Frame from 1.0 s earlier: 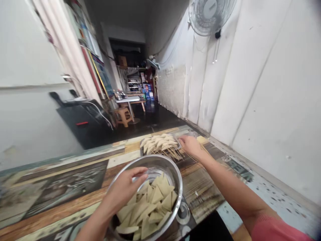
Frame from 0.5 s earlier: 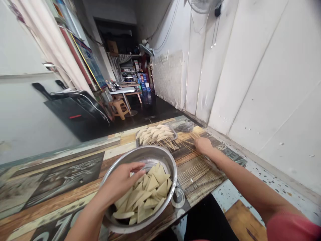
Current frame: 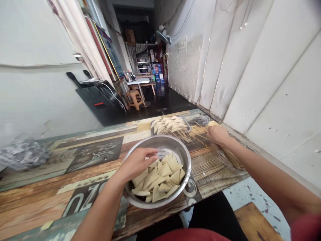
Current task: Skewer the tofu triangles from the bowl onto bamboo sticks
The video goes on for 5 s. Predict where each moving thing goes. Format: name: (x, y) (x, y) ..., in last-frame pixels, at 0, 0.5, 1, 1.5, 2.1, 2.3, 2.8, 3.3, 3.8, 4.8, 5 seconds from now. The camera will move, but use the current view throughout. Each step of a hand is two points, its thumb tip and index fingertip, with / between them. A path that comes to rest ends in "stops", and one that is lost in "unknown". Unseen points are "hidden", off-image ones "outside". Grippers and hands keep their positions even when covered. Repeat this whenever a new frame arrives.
bamboo skewer: hidden (194, 123) (202, 154) (196, 134) (192, 140) (182, 155) (171, 150) (167, 147) (165, 149) stops
tofu triangle: hidden hidden (178, 151) (180, 147) (179, 148) (158, 128) (154, 126) (152, 123) (152, 124) (153, 126) (153, 126)
left hand: (158, 156)/(160, 153) (172, 166)/(172, 163) (175, 149)/(174, 148) (176, 143)/(175, 140) (174, 148)/(175, 143) (158, 131)/(158, 129) (150, 126)/(152, 124) (149, 124)/(152, 123) (149, 124)/(149, 123) (150, 123)/(155, 123) (150, 124)/(153, 123)

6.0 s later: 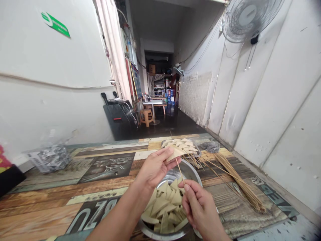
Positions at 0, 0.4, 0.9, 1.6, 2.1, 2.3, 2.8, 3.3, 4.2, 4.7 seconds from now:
bamboo skewer: (181, 173) (182, 173) (182, 172) (196, 169) (207, 180) (205, 185) (184, 192) (183, 189) (181, 184) (179, 184)
tofu triangle: (176, 153) (178, 155) (175, 153) (192, 160) (200, 166) (199, 171) (183, 185) (180, 182) (178, 177) (176, 178)
tofu triangle: hidden hidden hidden hidden hidden (177, 184) (165, 154) (166, 154) (168, 155) (166, 157)
left hand: (172, 150)/(175, 149) (175, 152)/(176, 152) (172, 150)/(174, 150) (186, 180)/(186, 175) unknown
right hand: (184, 183)/(179, 188) (184, 182)/(179, 188) (187, 187)/(182, 183) (206, 190)/(199, 185) (217, 198)/(209, 193) (216, 206)/(208, 202) (200, 221)/(192, 217) (197, 218)/(190, 211) (192, 210)/(185, 206) (190, 213)/(183, 207)

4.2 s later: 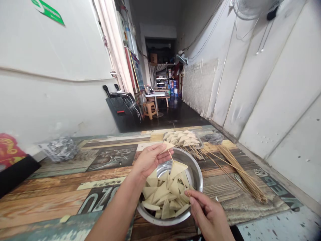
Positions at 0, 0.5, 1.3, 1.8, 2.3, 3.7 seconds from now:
bamboo skewer: (180, 175) (179, 175) (178, 172) (181, 168) (185, 170) (209, 170)
tofu triangle: (178, 168) (176, 169) (175, 164) (177, 155) (184, 166) (208, 169)
tofu triangle: (168, 147) (166, 148) (168, 150) (171, 140) (173, 142) (200, 155)
left hand: (166, 146)/(170, 145) (164, 145)/(167, 145) (166, 147)/(170, 148) (178, 152)/(179, 154) (171, 141)/(176, 144) (173, 191)/(180, 184)
right hand: (190, 199)/(184, 195) (188, 202)/(182, 196) (186, 196)/(180, 188) (186, 185)/(180, 182) (193, 188)/(186, 185) (219, 191)/(211, 186)

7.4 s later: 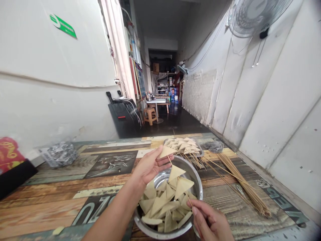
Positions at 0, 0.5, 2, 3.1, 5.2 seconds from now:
tofu triangle: (183, 185) (185, 184) (184, 179) (187, 179) hidden
tofu triangle: (176, 173) (177, 170) (178, 166) (180, 167) hidden
tofu triangle: (167, 151) (170, 150) (174, 152) (179, 155) hidden
left hand: (164, 148)/(168, 150) (168, 148)/(169, 147) (172, 150)/(175, 149) (180, 157)/(182, 156) (163, 181)/(165, 177)
right hand: (191, 208)/(183, 207) (193, 208)/(185, 206) (192, 202)/(185, 197) (196, 203)/(188, 200) (178, 152)/(179, 149)

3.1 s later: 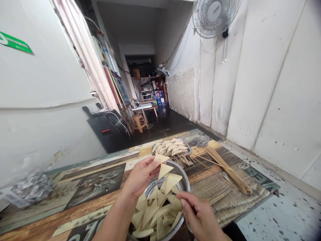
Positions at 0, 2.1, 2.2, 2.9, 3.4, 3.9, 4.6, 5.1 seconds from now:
bamboo skewer: hidden hidden hidden hidden (205, 150) (196, 164) (202, 184) (190, 194)
tofu triangle: hidden hidden hidden hidden hidden hidden (170, 185) (163, 164)
left hand: (162, 161)/(164, 159) (149, 189)/(152, 184) (149, 190)/(151, 184) (158, 190)/(158, 186) (164, 191)/(164, 188) (170, 186)/(161, 189) (171, 193)/(168, 186) (164, 161)/(165, 160)
right hand: (182, 202)/(175, 200) (166, 155)/(167, 151) (169, 153)/(170, 149) unknown

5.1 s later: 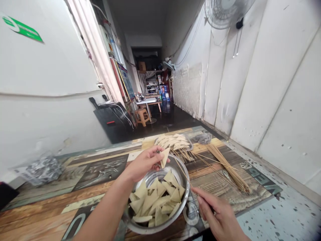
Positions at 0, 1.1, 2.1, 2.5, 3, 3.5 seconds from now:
bamboo skewer: (190, 187) (174, 176) (174, 176) (172, 175) stops
tofu triangle: (165, 157) (155, 147) (159, 148) (159, 147) (159, 148) (160, 150)
left hand: (166, 154)/(166, 153) (155, 145)/(158, 145) (158, 147)/(162, 149) (157, 144)/(161, 145) (158, 146)/(161, 146) (158, 147)/(163, 147)
right hand: (200, 201)/(190, 190) (183, 195)/(175, 184) (181, 191)/(174, 181) (177, 188)/(171, 178) stops

